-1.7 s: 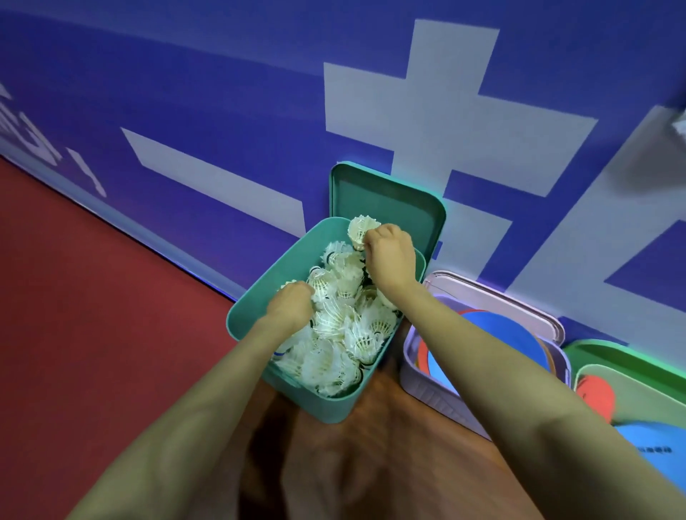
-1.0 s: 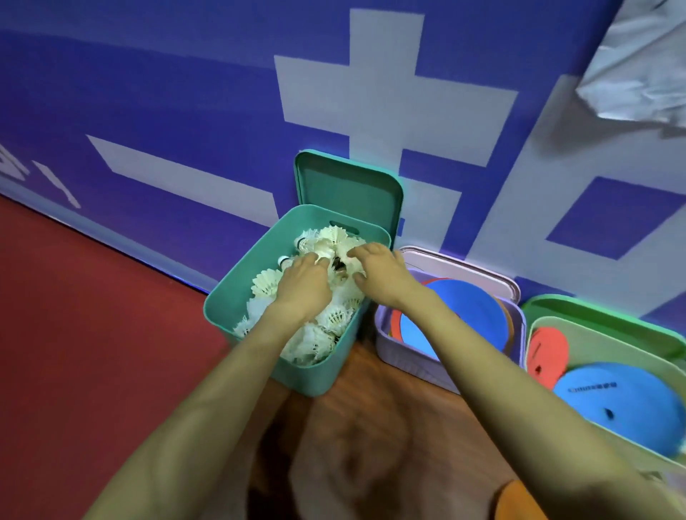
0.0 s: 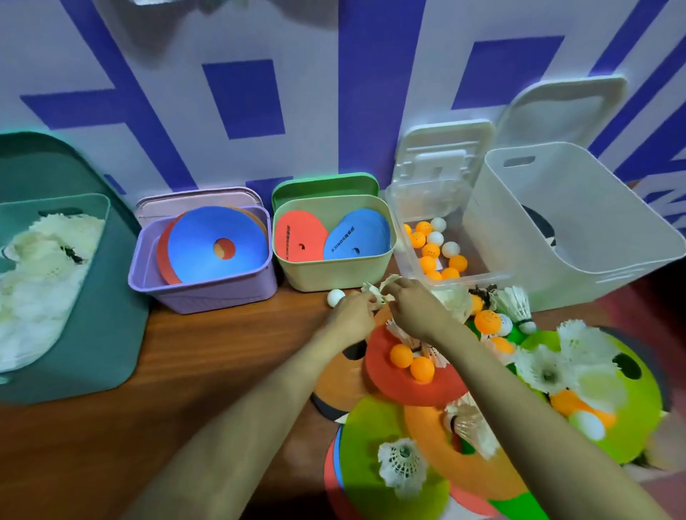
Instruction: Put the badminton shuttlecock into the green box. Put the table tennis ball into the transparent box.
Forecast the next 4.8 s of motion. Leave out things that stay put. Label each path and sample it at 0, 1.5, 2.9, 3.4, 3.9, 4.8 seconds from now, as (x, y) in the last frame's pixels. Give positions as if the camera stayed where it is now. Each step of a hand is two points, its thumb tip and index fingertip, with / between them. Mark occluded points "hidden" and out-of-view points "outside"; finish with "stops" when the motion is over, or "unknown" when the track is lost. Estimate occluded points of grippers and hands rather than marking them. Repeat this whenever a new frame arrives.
white shuttlecock: (371, 294) (126, 260) hidden hidden hidden hidden
white shuttlecock: (390, 286) (182, 237) hidden hidden hidden hidden
white table tennis ball: (336, 298) (336, 298) (336, 298) (310, 341) (278, 393) (426, 240)
left hand: (368, 311)/(375, 302) (139, 300)/(162, 289) (88, 335)/(89, 320) unknown
right hand: (396, 302)/(383, 290) (207, 257)/(194, 248) (127, 299)/(131, 295) unknown

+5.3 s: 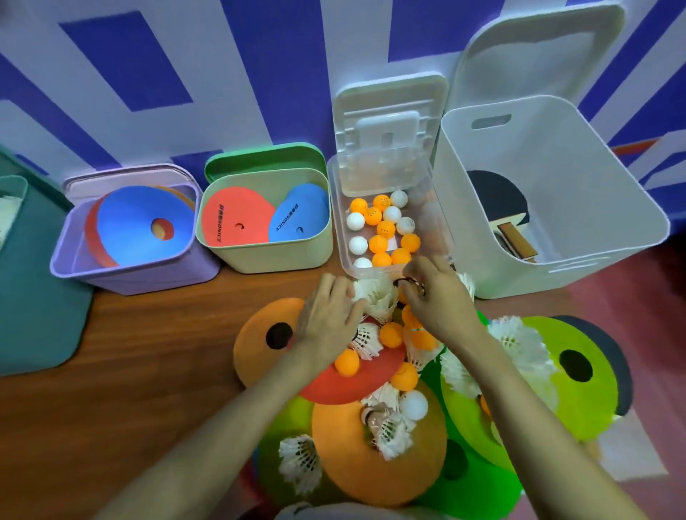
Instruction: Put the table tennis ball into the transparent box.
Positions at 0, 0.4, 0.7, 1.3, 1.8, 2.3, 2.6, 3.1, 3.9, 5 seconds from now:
orange table tennis ball: (327, 348) (330, 348) (329, 345) (329, 313) (358, 205) hidden hidden hidden hidden hidden
orange table tennis ball: (346, 362) (346, 362) (346, 362) (346, 362) (346, 362) (346, 362) (348, 363) (331, 347) (369, 248) hidden
orange table tennis ball: (391, 335) (391, 335) (391, 335) (391, 335) (391, 335) (391, 335) (390, 335) (395, 326) (408, 237) hidden
left hand: (364, 298)/(352, 295) (355, 349)/(342, 318) (343, 349)/(335, 314) (340, 326)/(324, 309) (369, 235)/(367, 210) (367, 284)/(363, 276) (348, 354)/(332, 341) (345, 355)/(324, 328) (373, 257)/(372, 242) (411, 389)/(411, 359)
right hand: (404, 280)/(406, 272) (403, 318)/(405, 300) (395, 321)/(397, 301) (400, 306)/(406, 283) (401, 234)/(402, 226) (423, 283)/(422, 276) (388, 330)/(401, 309) (383, 329)/(399, 311) (408, 227)/(415, 200) (418, 366)/(415, 336)

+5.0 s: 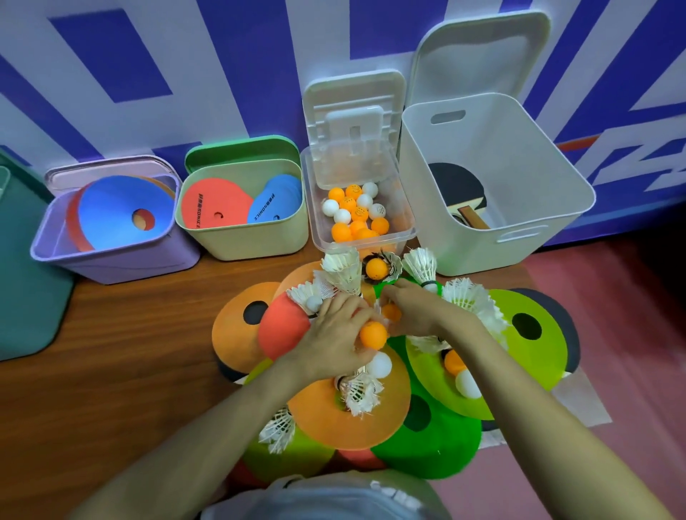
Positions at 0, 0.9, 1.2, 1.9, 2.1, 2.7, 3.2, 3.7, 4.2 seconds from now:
orange table tennis ball: (373, 335) (340, 202) (350, 198) hidden hidden hidden hidden hidden hidden
orange table tennis ball: (391, 312) (385, 190) (381, 194) hidden hidden hidden hidden hidden hidden
orange table tennis ball: (376, 269) (376, 269) (376, 269) (376, 269) (376, 269) (373, 268) (379, 234) (378, 211) hidden
black shuttlecock: (379, 267) (379, 267) (379, 267) (377, 264) (376, 264) (372, 261) (367, 241) (346, 201) (335, 211)
left hand: (375, 346)/(376, 321) (347, 209)/(334, 188) (350, 211)/(338, 186) (361, 282)/(371, 276) (356, 276)/(359, 275) (357, 269)/(359, 266) (382, 259)/(365, 220) (342, 210)/(343, 182) (345, 220)/(331, 210)
right hand: (384, 329)/(381, 305) (370, 195)/(376, 171) (372, 202)/(377, 182) (394, 254)/(393, 255) (381, 274)/(378, 259) (396, 291)/(390, 283) (391, 239)/(393, 239) (369, 191)/(362, 196) (343, 200)/(344, 210)

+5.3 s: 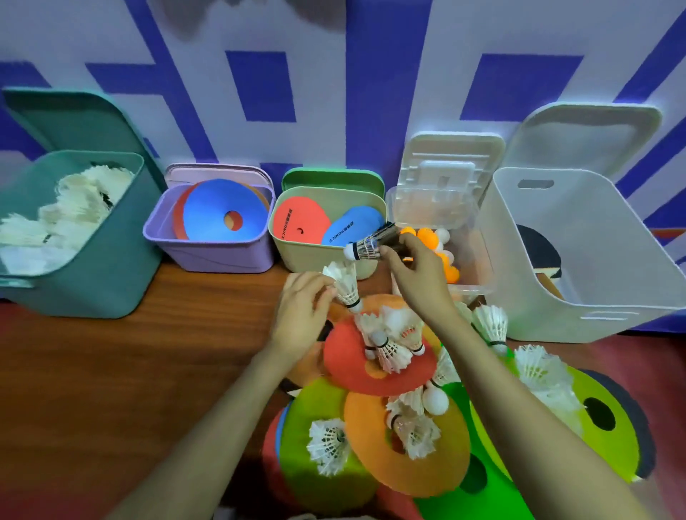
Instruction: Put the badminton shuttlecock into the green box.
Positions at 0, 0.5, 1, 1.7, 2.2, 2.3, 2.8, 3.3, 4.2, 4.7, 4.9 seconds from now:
black shuttlecock: (372, 243) (136, 151) (104, 162) (115, 184) stops
white shuttlecock: (343, 283) (72, 188) (54, 228) (78, 228) hidden hidden hidden hidden hidden hidden hidden
white shuttlecock: (368, 329) (368, 329) (368, 329) (368, 329) (368, 329) (368, 329) (384, 324) (331, 276) (28, 165) (53, 185) (45, 194)
white shuttlecock: (405, 327) (405, 327) (405, 327) (405, 327) (405, 327) (405, 327) (406, 333) (361, 244) (73, 148) (95, 171) (100, 179)
left hand: (332, 285)/(334, 287) (63, 199)/(69, 197) (63, 229)/(69, 230) (78, 240)/(95, 234) (278, 256)/(281, 246) (330, 279)/(333, 268) (377, 329)/(379, 314) (312, 266)/(321, 254) (16, 186)/(25, 176) (38, 202)/(63, 193) (42, 208)/(62, 199)
right hand: (381, 246)/(380, 248) (136, 149)/(134, 158) (100, 174)/(95, 169) (102, 190)/(103, 182) (313, 261)/(315, 255) (371, 280)/(374, 276) (413, 343)/(397, 311) (362, 258)/(364, 257) (72, 157)/(74, 156) (88, 174)/(100, 185) (87, 187)/(112, 194)

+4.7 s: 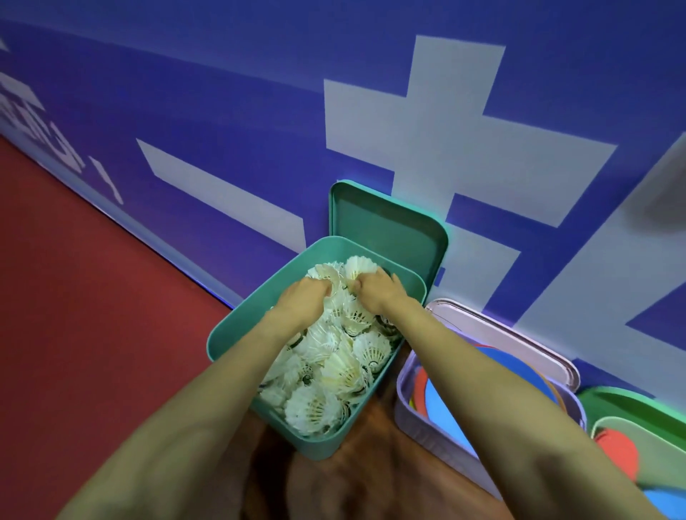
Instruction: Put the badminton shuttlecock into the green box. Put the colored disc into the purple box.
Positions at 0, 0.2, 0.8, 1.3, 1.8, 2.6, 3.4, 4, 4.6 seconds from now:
white shuttlecock: outside outside outside outside outside (403, 373) (322, 337) hidden hidden
translucent white shuttlecock: hidden hidden hidden outside outside (530, 396) (370, 340) (385, 366) hidden
left hand: (308, 294)/(327, 287) (307, 302)/(322, 292) (519, 494)/(524, 464) outside outside (416, 380)/(410, 376) (338, 351)/(317, 329) (370, 397)/(371, 378) outside
right hand: (360, 279)/(359, 287) (352, 291)/(361, 298) outside/(573, 499) outside outside (524, 397)/(534, 400) (377, 344)/(373, 342) (454, 441)/(450, 432) outside

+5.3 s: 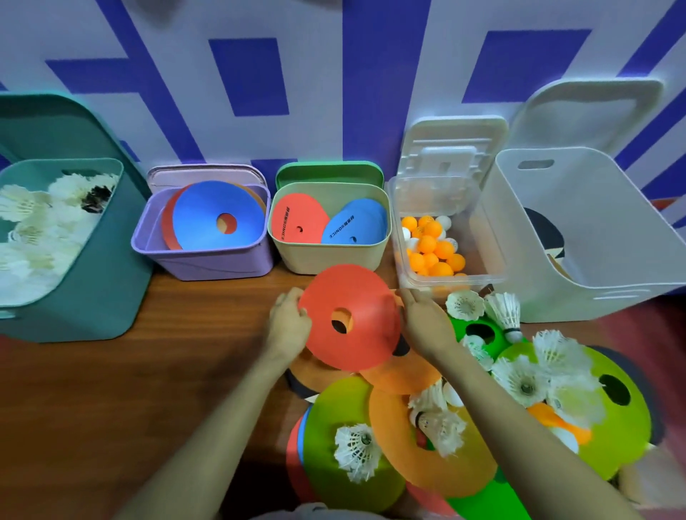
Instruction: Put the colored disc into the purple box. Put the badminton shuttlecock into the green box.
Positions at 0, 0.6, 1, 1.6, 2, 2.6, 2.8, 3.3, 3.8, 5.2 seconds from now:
red disc: (347, 318) (287, 304) (234, 245) (207, 232) (179, 212) (171, 221) stops
orange disc: (403, 359) (389, 337) (309, 258) (206, 183) (220, 219) (221, 218) (221, 218) (221, 218) (221, 218) hidden
orange disc: (319, 371) (319, 371) (319, 371) (319, 371) (319, 371) (319, 371) (319, 371) (330, 337) (304, 266) (216, 213)
left hand: (298, 309)/(305, 299) (229, 308)/(229, 292) (180, 275)/(174, 260) (151, 212)/(161, 198) (155, 218)/(162, 205) (240, 246)/(247, 237) (297, 305)/(287, 292) (297, 325)/(280, 316) (290, 264)/(300, 254) (197, 215)/(182, 191)
right hand: (404, 306)/(398, 292) (353, 289)/(347, 291) (303, 212)/(295, 213) (224, 139)/(211, 136) (238, 183)/(229, 180) (272, 222)/(265, 208) (334, 286)/(330, 273) (347, 321)/(361, 310) (336, 240)/(315, 250) (252, 209)/(245, 194)

